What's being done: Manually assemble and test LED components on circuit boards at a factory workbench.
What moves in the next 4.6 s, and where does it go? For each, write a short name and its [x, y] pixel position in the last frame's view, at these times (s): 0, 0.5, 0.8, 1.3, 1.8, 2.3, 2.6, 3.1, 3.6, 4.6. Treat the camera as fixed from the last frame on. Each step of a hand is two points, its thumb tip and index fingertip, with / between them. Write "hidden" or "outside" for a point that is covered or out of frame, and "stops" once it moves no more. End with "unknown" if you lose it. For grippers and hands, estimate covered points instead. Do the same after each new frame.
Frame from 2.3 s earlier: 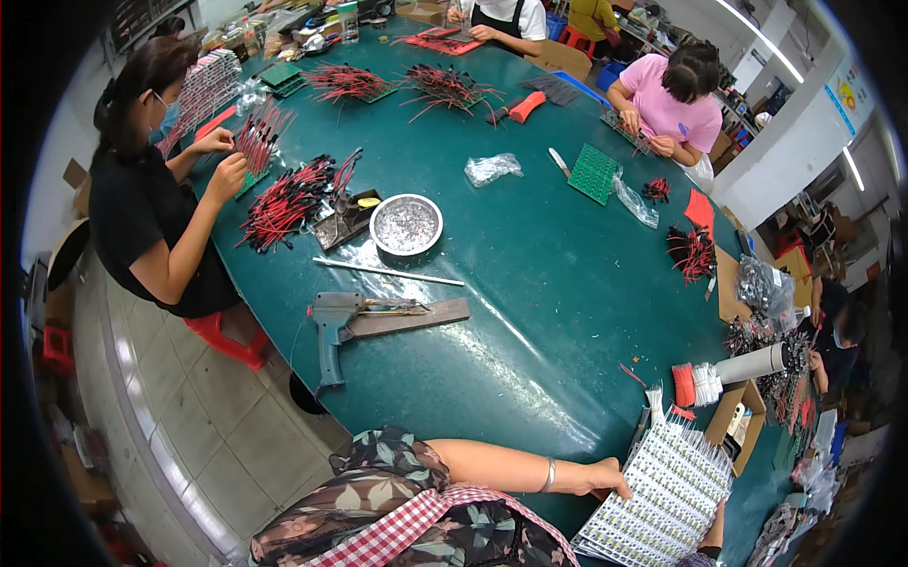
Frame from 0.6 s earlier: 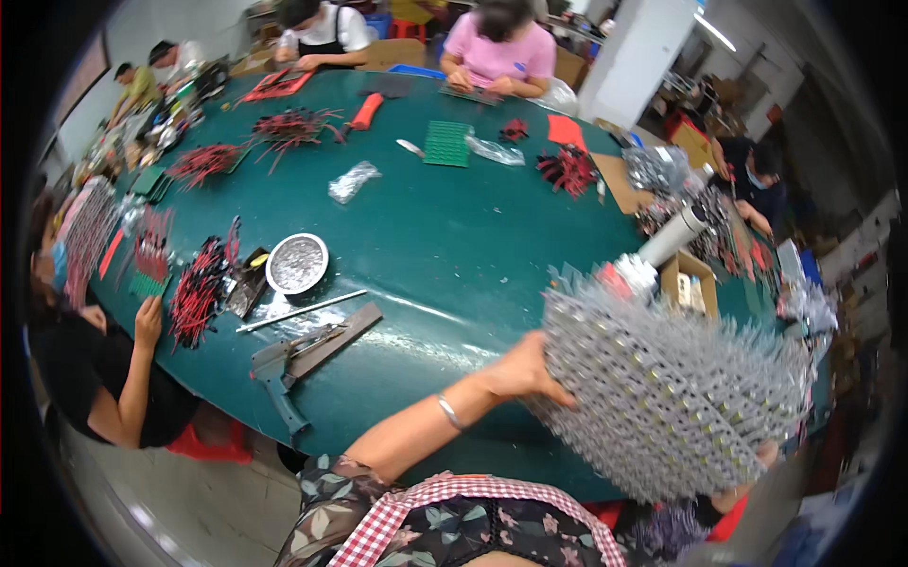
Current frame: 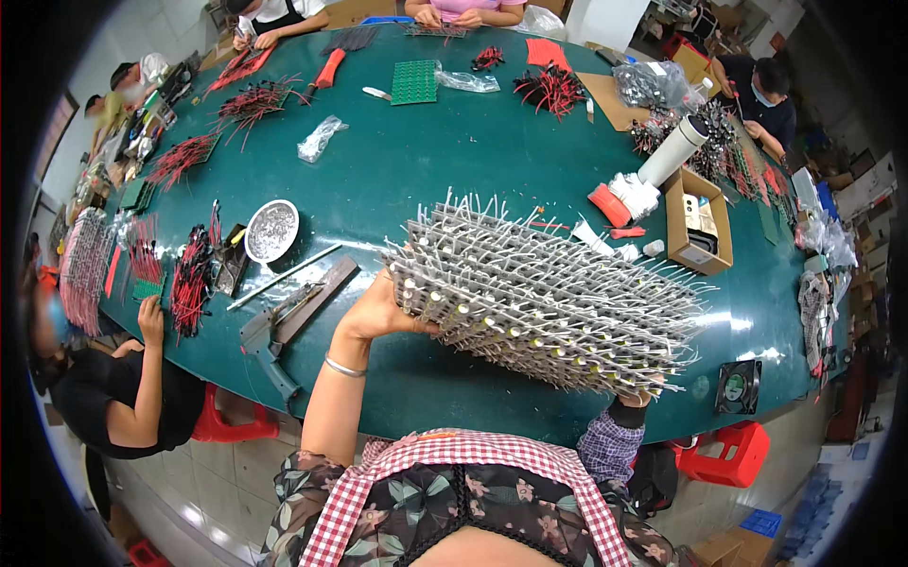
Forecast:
stack of white LED circuit boards: [539, 301] [541, 303] [535, 300] [552, 306] [567, 289] [488, 159] [452, 151] [451, 153] [442, 148] [438, 149]
left hand: [440, 333]/[438, 264] [440, 347]/[444, 282] [365, 265]/[418, 232] [394, 244]/[446, 233] [423, 230]/[457, 245] [386, 123]/[411, 123] [365, 122]/[381, 127] [348, 112]/[346, 119] [314, 334]/[310, 343] [336, 362]/[333, 356]
right hand: [636, 354]/[652, 303] [615, 416]/[655, 340] [620, 409]/[651, 340] [613, 409]/[649, 347] [644, 362]/[667, 330] [558, 115]/[546, 118] [498, 96]/[494, 101] [505, 96]/[500, 108] [517, 92]/[511, 111] [476, 192]/[466, 167]

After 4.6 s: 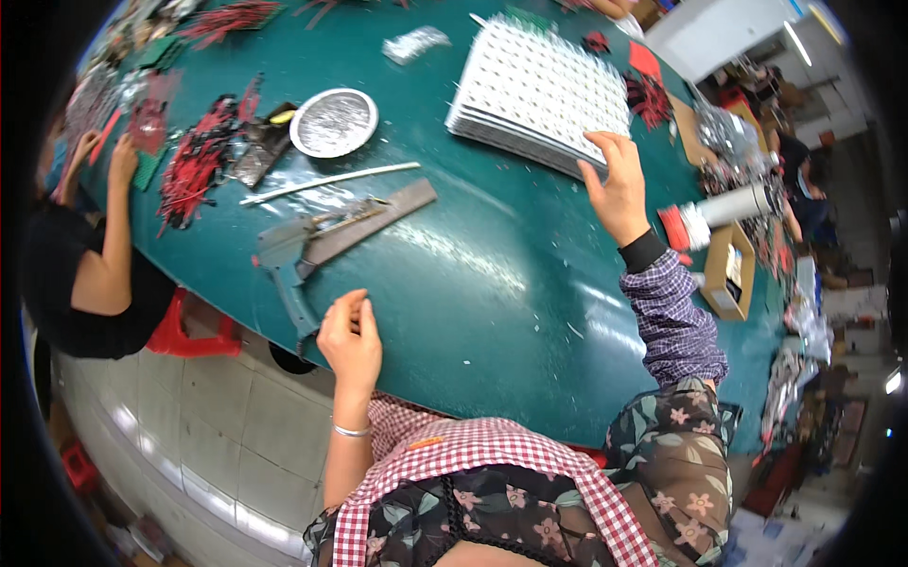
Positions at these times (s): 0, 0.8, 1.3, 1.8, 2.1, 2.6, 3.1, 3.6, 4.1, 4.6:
short white wire piece: hidden [585, 312] [564, 327] hidden hidden hidden hidden hidden hidden hidden
short white wire piece: [642, 417] [642, 417] [642, 417] [642, 417] [642, 417] [642, 417] [642, 417] [642, 417] [637, 419] [634, 375]
left hand: [367, 303]/[364, 295] [355, 297]/[353, 288] [364, 299]/[361, 289] [541, 319]/[544, 306] [541, 314]/[545, 304] [536, 315]/[528, 307] [537, 319]/[541, 314] [541, 336]/[543, 333] [543, 330]/[542, 329] [555, 344]/[557, 339]
right hand: [588, 169]/[593, 141] [592, 320]/[598, 316] [570, 334]/[578, 329] [547, 323]/[541, 320] [550, 321]/[547, 317] [552, 319]/[544, 317] [552, 330]/[540, 324] [635, 431]/[642, 421] [632, 422]/[639, 416] [626, 376]/[623, 378]

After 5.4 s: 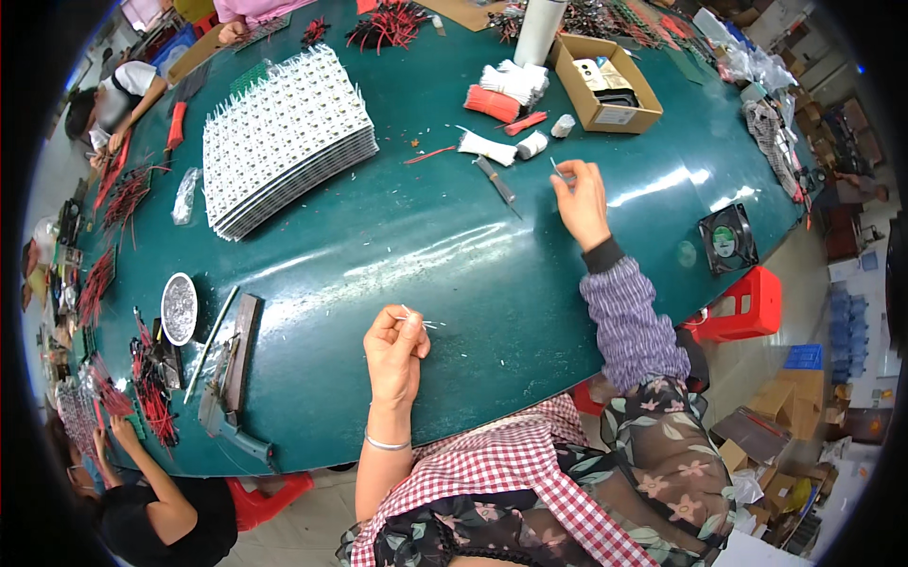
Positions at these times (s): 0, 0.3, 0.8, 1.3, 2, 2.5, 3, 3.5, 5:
small banded bundle of short white wires: [532, 145] [532, 145] [532, 145] [531, 147] [422, 293] stops
short white wire piece: [555, 166] [548, 170] [427, 299] hidden hidden hidden hidden hidden hidden
left hand: [415, 315]/[412, 316] [430, 317]/[427, 319] [430, 305]/[425, 295] [425, 305]/[428, 314] [395, 316]/[403, 305] [410, 314]/[414, 318] [422, 298]/[428, 305] [422, 292]/[431, 301] [415, 300]/[419, 307]
right hand: [555, 179]/[562, 171] [559, 174]/[563, 173] [438, 300]/[437, 309] [543, 157]/[531, 139] [422, 290]/[429, 272] [436, 289]/[420, 283] [436, 287]/[420, 277] [436, 285]/[419, 277] [429, 285]/[424, 280]

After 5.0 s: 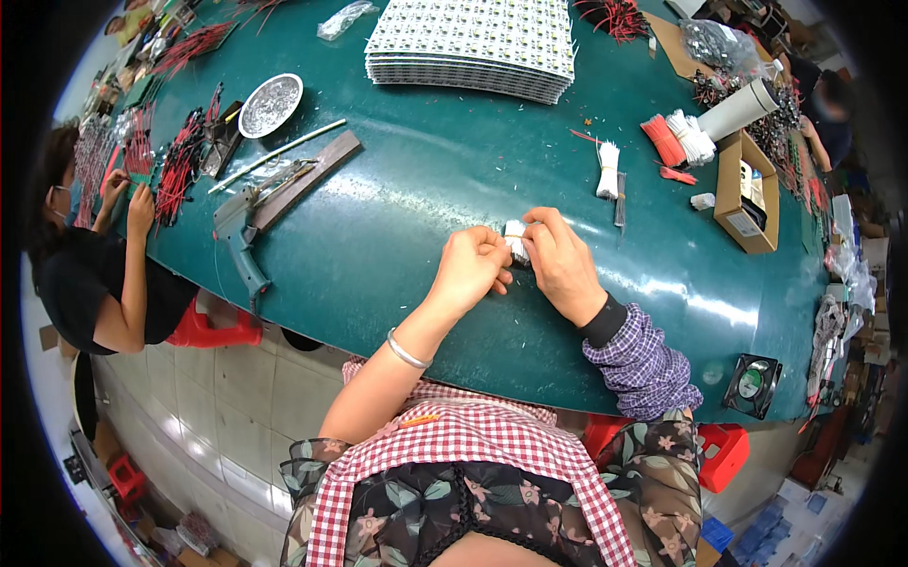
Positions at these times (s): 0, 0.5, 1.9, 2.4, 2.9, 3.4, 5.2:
small banded bundle of short white wires: [516, 241] [514, 237] [520, 238] [563, 228] [696, 206] stops
single red wire: [583, 136] [583, 136] [583, 136] [583, 136] [583, 136] [583, 136] [552, 182]
left hand: [509, 245]/[507, 253] [509, 243]/[507, 250] [504, 236]/[495, 246] [512, 248]/[515, 253] [503, 249]/[506, 251] [512, 255]/[514, 256] [523, 180]/[517, 178]
right hand: [533, 241]/[534, 234] [528, 240]/[528, 232] [551, 231]/[561, 233] [535, 238]/[554, 221] [681, 206]/[703, 207] [612, 198]/[625, 189] [679, 188]/[676, 175]

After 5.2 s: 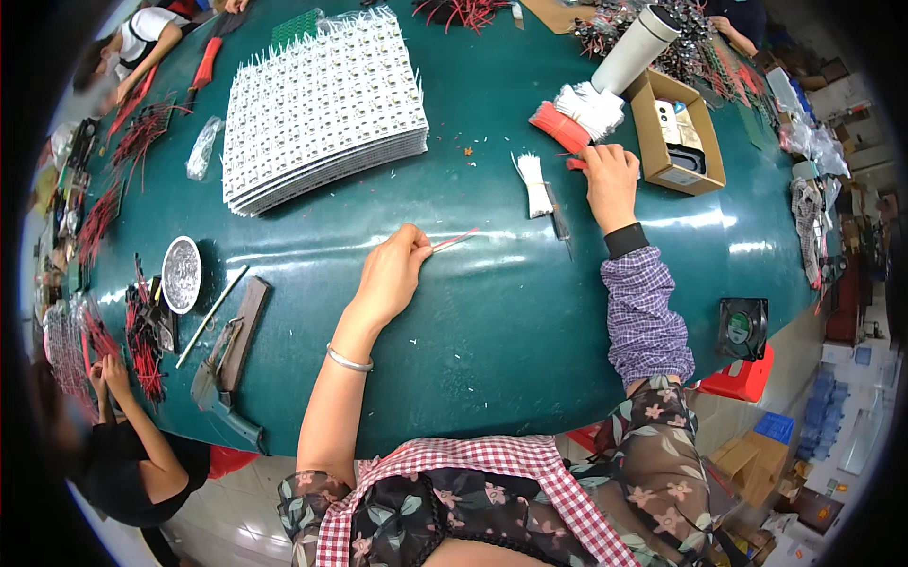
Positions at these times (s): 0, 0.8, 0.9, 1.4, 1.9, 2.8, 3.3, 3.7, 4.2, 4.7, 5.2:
small bundle of red wires: [579, 163] [574, 206] [557, 228] [517, 272] [504, 275] [495, 283] [472, 288] [475, 279] [458, 298] [494, 291] [472, 289]
single red wire: [453, 240] [419, 210] [416, 211] [446, 219] [463, 232] hidden hidden hidden hidden hidden hidden
left hand: [425, 249]/[419, 247] [400, 238]/[403, 231] [398, 240]/[402, 235] [424, 245]/[422, 238] [439, 246]/[434, 241] [501, 303]/[491, 296] [416, 268]/[461, 309] [452, 295]/[454, 296] [460, 301]/[455, 296] [470, 309]/[474, 302] [467, 310]/[464, 306]
right hand: [594, 168]/[586, 156] [583, 211]/[592, 193] [571, 226]/[572, 209] [529, 263]/[525, 251] [524, 265]/[509, 249] [513, 271]/[484, 262] [482, 302]/[470, 283] [485, 288]/[469, 307] [468, 304]/[457, 317] [492, 283]/[467, 272] [472, 292]/[454, 309]

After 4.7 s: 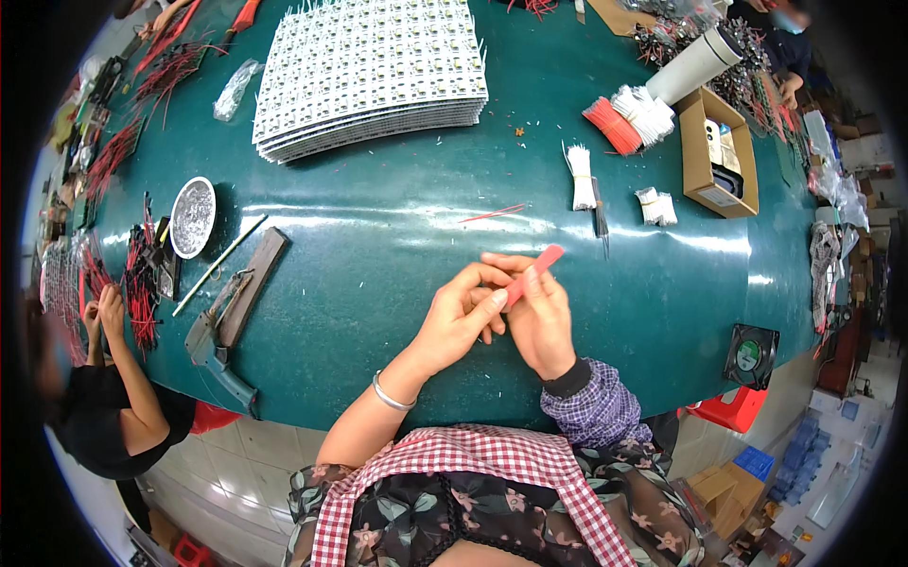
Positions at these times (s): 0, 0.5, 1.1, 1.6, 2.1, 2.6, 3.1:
small bundle of red wires: [531, 278] [506, 272] [488, 288] [499, 285] [473, 320] [482, 205] [478, 209]
left hand: [503, 293]/[507, 286] [498, 293]/[496, 288] [474, 289]/[471, 291] [494, 310]/[494, 304] [399, 251]/[400, 252] [375, 239]/[375, 241] [380, 240]/[377, 242]
right hand: [531, 269]/[505, 253] [506, 275]/[484, 291] [497, 284]/[468, 306] [498, 288]/[470, 308] [464, 332]/[452, 342] [476, 218]/[497, 200] [475, 224]/[487, 194]

